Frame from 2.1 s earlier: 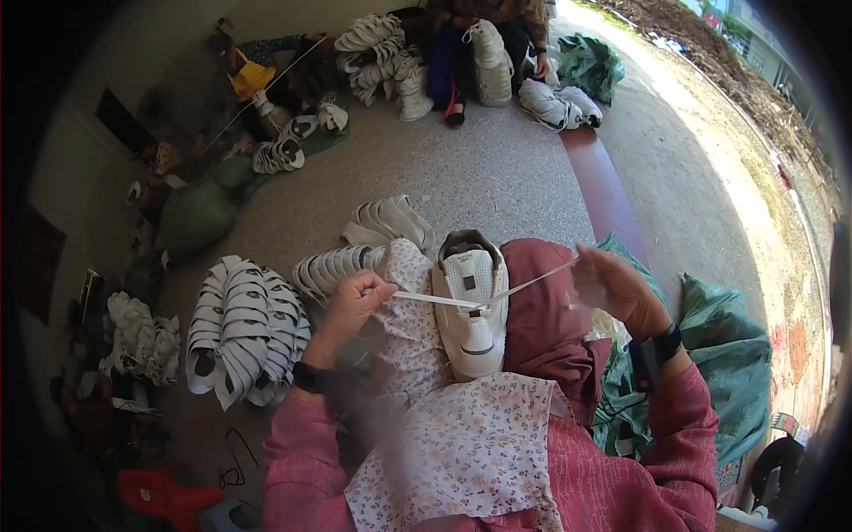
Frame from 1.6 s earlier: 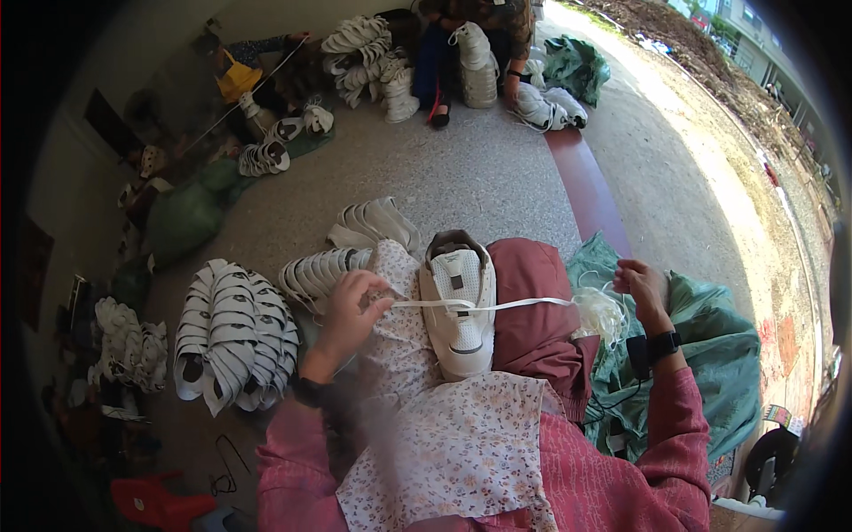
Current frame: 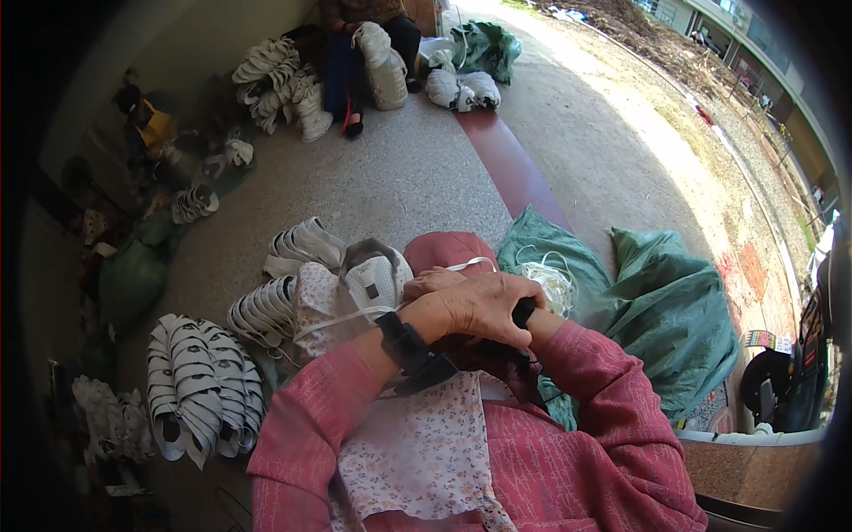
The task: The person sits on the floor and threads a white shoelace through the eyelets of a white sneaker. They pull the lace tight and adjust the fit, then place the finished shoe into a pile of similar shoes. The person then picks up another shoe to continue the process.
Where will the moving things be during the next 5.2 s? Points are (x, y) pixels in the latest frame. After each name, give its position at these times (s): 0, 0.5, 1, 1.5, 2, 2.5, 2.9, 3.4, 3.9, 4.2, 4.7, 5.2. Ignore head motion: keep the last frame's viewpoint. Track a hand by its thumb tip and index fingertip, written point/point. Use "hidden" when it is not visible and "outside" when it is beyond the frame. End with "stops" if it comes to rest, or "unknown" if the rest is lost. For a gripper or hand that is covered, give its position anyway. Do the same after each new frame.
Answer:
white shoelace: (370, 313) (370, 313) (392, 314) (371, 318) (379, 312) (388, 309) (398, 314) (401, 320) (397, 318) (397, 318) (373, 304) (350, 312)
white sneaker with brown lining: (375, 287) (375, 287) (373, 314) (372, 316) (374, 315) (377, 314) (379, 314) (379, 315) (379, 316) (379, 316) (379, 310) (372, 310)
left hand: (522, 340)/(537, 308) (519, 334)/(533, 296) (375, 287)/(372, 262) (373, 325)/(371, 299) (371, 317)/(374, 303) (390, 303)/(387, 291) (395, 304)/(392, 293) (397, 308)/(396, 302) (398, 311)/(398, 301) (400, 308)/(400, 299) (216, 256)/(215, 259) (291, 295)/(283, 280)
right hand: (407, 310)/(405, 304) (423, 308)/(419, 303) (420, 306)/(414, 303) (409, 322)/(409, 314) (434, 277)/(439, 285) (421, 272)/(415, 265) (420, 303)/(415, 302) (417, 306)/(417, 311) (419, 311)/(406, 289) (414, 310)/(411, 291) (410, 304)/(412, 289) (415, 299)/(410, 291)

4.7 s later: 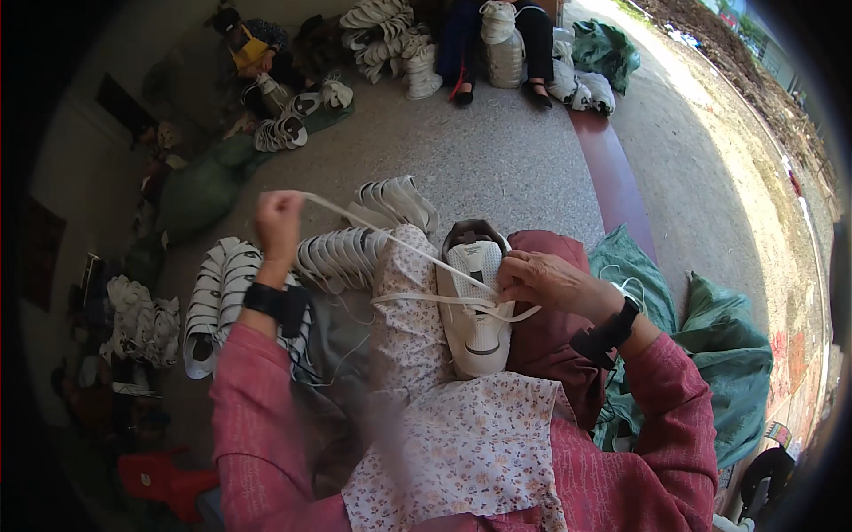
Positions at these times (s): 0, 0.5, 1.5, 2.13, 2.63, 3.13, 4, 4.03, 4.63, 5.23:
white shoelace: (469, 290) (454, 296) (484, 301) (483, 305) (485, 303) (485, 301) (481, 297) (480, 297) (473, 286) (472, 301)
left hand: (297, 194)/(295, 197) (374, 255)/(369, 237) (465, 315)/(456, 292) (465, 315)/(457, 293) (474, 317)/(472, 302) (475, 319)/(469, 310) (464, 294)/(456, 273) (463, 295)/(455, 275) (431, 255)/(429, 240) (467, 308)/(478, 281)
right hand: (504, 299)/(509, 284) (512, 296)/(508, 286) (520, 292)/(511, 281) (501, 316)/(496, 309) (497, 312)/(502, 304) (497, 302)/(499, 293) (502, 282)/(500, 240) (500, 283)/(498, 241) (498, 283)/(491, 252) (493, 305)/(490, 297)

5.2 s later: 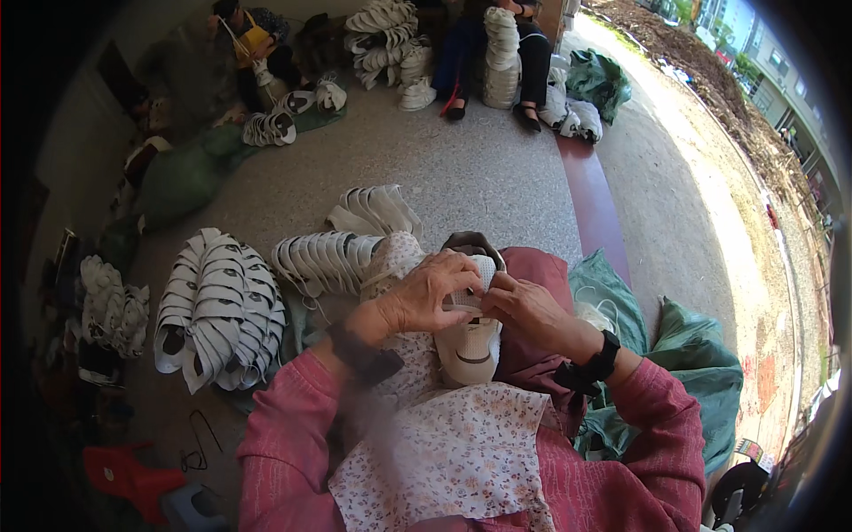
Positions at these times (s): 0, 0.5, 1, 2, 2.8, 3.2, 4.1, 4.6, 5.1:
white shoelace: (470, 311) (484, 313) (482, 315) (487, 315) (480, 304) (470, 301) (471, 294) (443, 304) (456, 297)
left hand: (465, 317)/(478, 292) (468, 328)/(470, 316) (470, 329)/(468, 318) (474, 329)/(470, 317) (468, 298)/(465, 282) (459, 285)/(459, 269) (453, 245)/(450, 236) (415, 321)/(430, 322) (261, 292)/(272, 287)
right hand: (490, 316)/(488, 308) (504, 297)/(503, 296) (494, 322)/(498, 311) (507, 323)/(499, 310) (505, 312)/(506, 305) (494, 311)/(495, 304) (496, 298)/(492, 289) (480, 284)/(484, 278) (563, 243)/(557, 269)

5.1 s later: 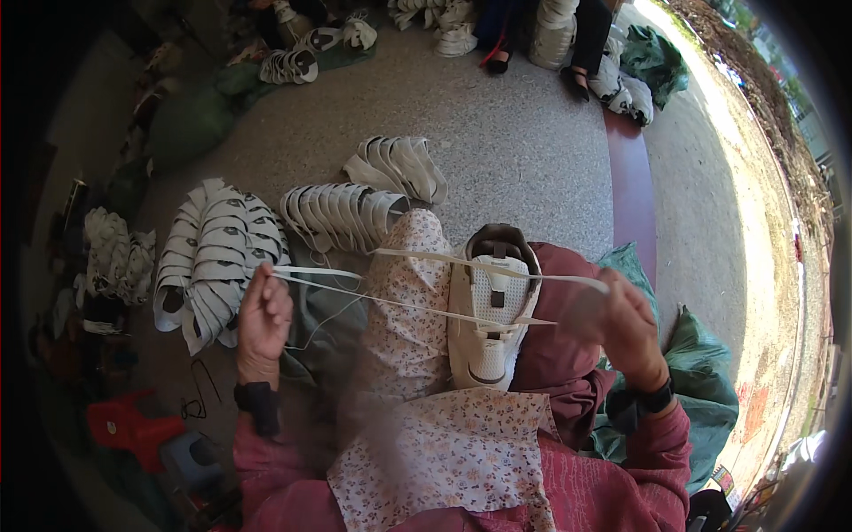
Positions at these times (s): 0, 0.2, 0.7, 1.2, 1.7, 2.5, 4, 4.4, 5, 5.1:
white shoelace: (479, 319) (488, 323) (483, 326) (479, 324) (475, 329) (467, 342) (489, 335) (526, 328) (539, 309) (544, 311)
left hand: (256, 272)/(268, 268) (225, 287)/(232, 281) (222, 273)/(237, 273) (457, 310)/(458, 311) (458, 321)/(447, 322) (462, 328)/(474, 299) (475, 345)/(473, 333) (461, 355)/(464, 339) (501, 345)/(528, 327) (522, 351)/(553, 332)
right hand: (618, 286)/(602, 312) (735, 286)/(720, 317) (664, 304)/(663, 302) (506, 323)/(501, 314) (496, 319)/(495, 309) (493, 329)/(487, 319) (506, 313)/(501, 301) (692, 216)/(697, 215) (714, 259)/(708, 265) (743, 265)/(728, 263)

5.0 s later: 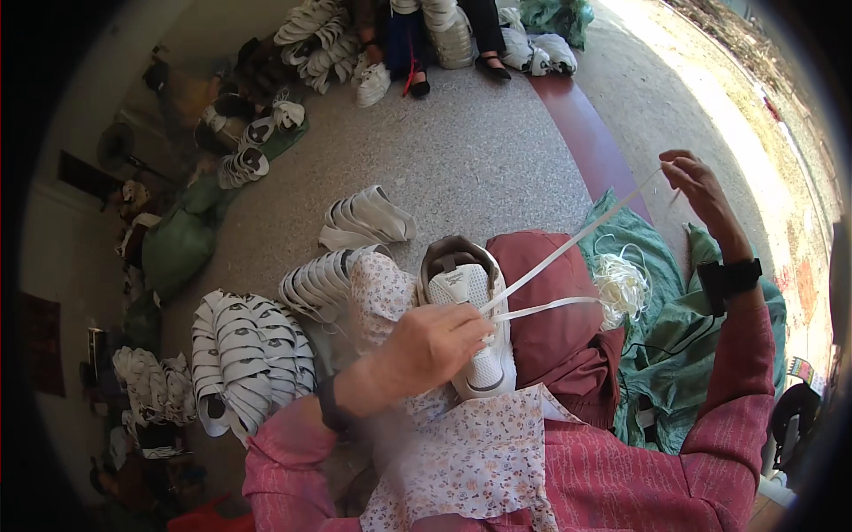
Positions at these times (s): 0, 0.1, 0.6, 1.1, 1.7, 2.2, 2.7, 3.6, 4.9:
white shoelace: (506, 299) (507, 300) (478, 330) (473, 321) (477, 319) (480, 318) (487, 345) (468, 325) (488, 320)
left hand: (478, 347)/(494, 321) (503, 345)/(522, 316) (434, 395)/(436, 398) (283, 349)/(296, 344) (407, 344)/(406, 331) (462, 305)/(462, 294) (472, 315)/(451, 315) (264, 352)/(264, 361) (478, 313)/(476, 303)
right hand: (672, 163)/(671, 173) (700, 151)/(684, 159) (758, 172)/(751, 161) (712, 212)/(710, 204) (646, 219)/(638, 219) (528, 291)/(524, 295) (513, 405)/(503, 400) (608, 278)/(607, 290) (530, 294)/(523, 297)

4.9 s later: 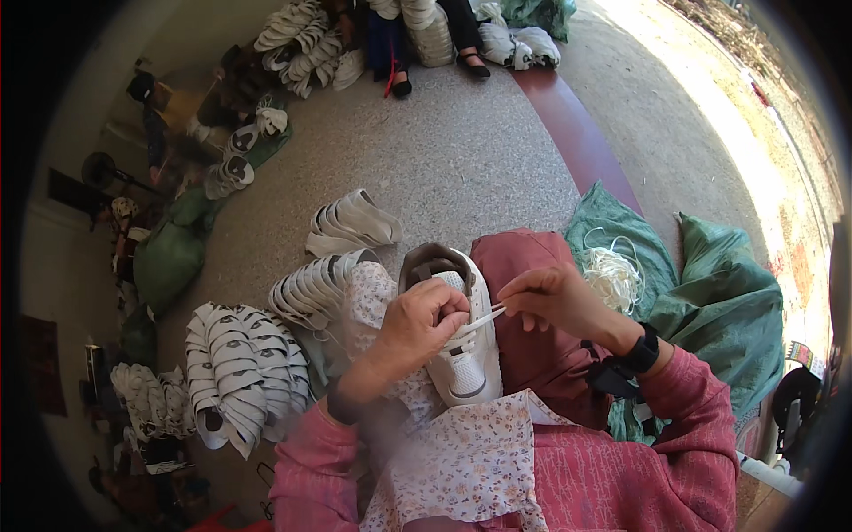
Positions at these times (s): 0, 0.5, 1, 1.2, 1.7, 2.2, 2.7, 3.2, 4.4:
white shoelace: (474, 326) (477, 330) (477, 331) (481, 330) (480, 329) (478, 325) (444, 313) (431, 322) (450, 329)
left hand: (463, 319)/(460, 308) (468, 322)/(465, 313) (468, 323)/(465, 313) (466, 322)/(465, 314) (466, 323)/(465, 313) (466, 322)/(464, 315) (257, 262)/(255, 267) (331, 316)/(322, 294) (453, 301)/(433, 307)
right hand: (516, 297)/(509, 300) (505, 318)/(503, 319) (496, 319)/(500, 327) (495, 311)/(499, 307) (497, 313)/(497, 317) (498, 311)/(493, 296) (495, 309)/(468, 298) (497, 320)/(482, 313) (490, 298)/(495, 311)

